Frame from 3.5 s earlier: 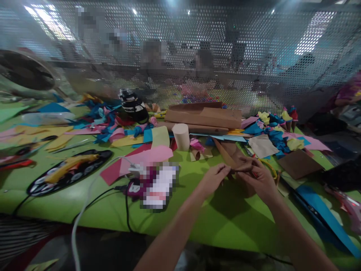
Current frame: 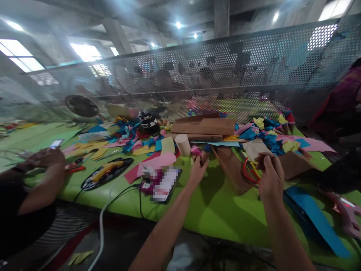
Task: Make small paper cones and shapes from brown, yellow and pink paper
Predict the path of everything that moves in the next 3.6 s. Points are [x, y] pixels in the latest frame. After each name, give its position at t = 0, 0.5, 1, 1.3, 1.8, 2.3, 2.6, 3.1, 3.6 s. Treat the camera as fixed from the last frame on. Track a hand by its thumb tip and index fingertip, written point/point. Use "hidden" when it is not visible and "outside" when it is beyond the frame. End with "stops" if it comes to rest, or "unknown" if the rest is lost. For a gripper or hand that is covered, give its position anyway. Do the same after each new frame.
small brown paper cone: [203, 158] [199, 156] [194, 160] [191, 159] [188, 171] [193, 161] [192, 167] stops
left hand: [207, 161]/[205, 161] [203, 158]/[201, 159] [201, 158]/[198, 159] [194, 154]/[194, 158] [203, 158]/[208, 163] [202, 158]/[205, 161] [200, 157]/[211, 161] [199, 160]/[217, 189] [205, 181]/[226, 198]
right hand: [266, 156]/[262, 156] [269, 159]/[268, 158] [283, 163]/[281, 160] [272, 163]/[273, 158] [258, 159]/[262, 157] unknown

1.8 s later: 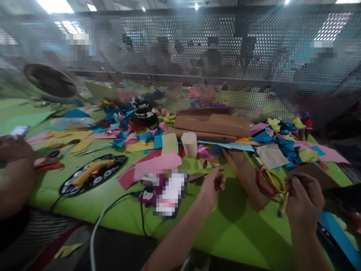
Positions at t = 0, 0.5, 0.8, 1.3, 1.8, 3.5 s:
small brown paper cone: [197, 178] [205, 170] [206, 183] stops
left hand: [219, 167]/[223, 171] [220, 169]/[222, 170] [219, 168]/[229, 172] [218, 171]/[240, 209] [235, 208]/[252, 222] [247, 210]/[261, 229]

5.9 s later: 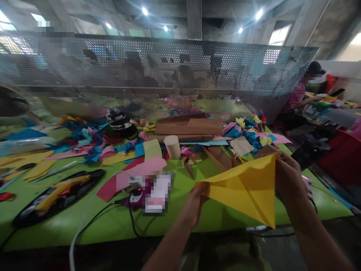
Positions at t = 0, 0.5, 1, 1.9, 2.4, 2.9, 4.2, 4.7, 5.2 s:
long brown paper sheet: [219, 158] [219, 158] [219, 158] [223, 155] stops
yellow paper sheet: [248, 187] [224, 185] [226, 195] [223, 186] [223, 186] [220, 187] [224, 192] [224, 187] [224, 188]
left hand: [209, 183]/[211, 181] [194, 207]/[196, 187] [226, 208]/[231, 204] [235, 220]/[228, 195] [228, 203]/[226, 193] [225, 207]/[223, 190] [203, 216]/[211, 200] [204, 195]/[202, 193] [202, 196]/[201, 184]
right hand: [270, 159]/[270, 157] [245, 175]/[245, 172] [243, 183]/[242, 180] unknown

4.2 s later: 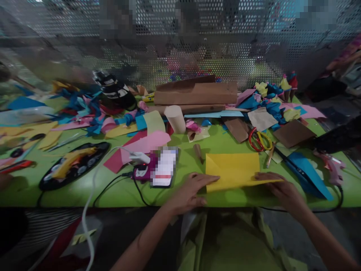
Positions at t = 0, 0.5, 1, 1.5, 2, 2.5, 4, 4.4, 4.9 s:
yellow paper sheet: [234, 173] [235, 167] [234, 168] [232, 167] [231, 167] [231, 167] [233, 167] [232, 168] [241, 170]
left hand: [211, 201]/[219, 180] [211, 173]/[209, 171] [209, 174]/[209, 162] [209, 173]/[209, 162] [209, 172]/[210, 164] [210, 173]/[213, 165] [228, 199]/[234, 178] [211, 199]/[217, 180] [218, 197]/[225, 184]
right hand: [265, 182]/[258, 183] [256, 169]/[263, 178] [257, 168]/[258, 155] [257, 168]/[249, 163] [256, 167]/[249, 162] [255, 167]/[248, 162] [244, 200]/[243, 178] [255, 199]/[254, 179] [270, 187]/[267, 183]

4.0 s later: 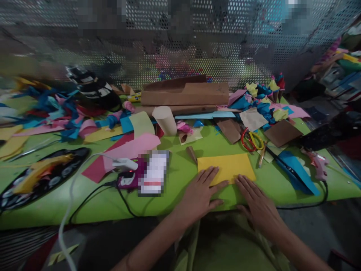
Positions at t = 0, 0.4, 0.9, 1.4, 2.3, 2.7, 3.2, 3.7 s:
yellow paper sheet: [226, 169] [225, 170] [235, 172] [231, 174] [224, 167] stops
left hand: [222, 202]/[228, 180] [205, 204]/[210, 183] [212, 202]/[219, 188] [251, 217]/[256, 195] [230, 193]/[229, 175] [229, 191]/[233, 172] [227, 190]/[233, 173] [229, 192]/[233, 173]
right hand: [239, 201]/[236, 180] [249, 200]/[247, 180] [263, 187]/[260, 183] [252, 178]/[248, 171] [262, 146]/[259, 140] [289, 136]/[291, 123] [275, 143]/[271, 136] [251, 137]/[249, 129]

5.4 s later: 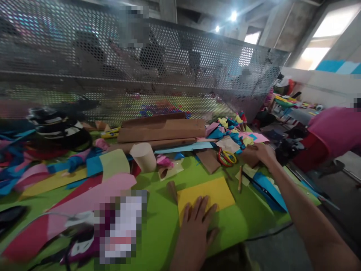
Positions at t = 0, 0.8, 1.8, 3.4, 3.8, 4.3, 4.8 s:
square brown paper piece: [250, 156] [246, 150] [249, 154] stops
blue utility knife: [261, 190] [261, 190] [265, 191] hidden [260, 208] [258, 210] [253, 215]
left hand: [211, 226]/[217, 205] [211, 225]/[217, 205] [221, 210]/[219, 202] [226, 218]/[228, 196] [226, 219]/[229, 197] stops
right hand: [253, 149]/[252, 146] [243, 136]/[242, 131] [269, 200]/[266, 190] unknown

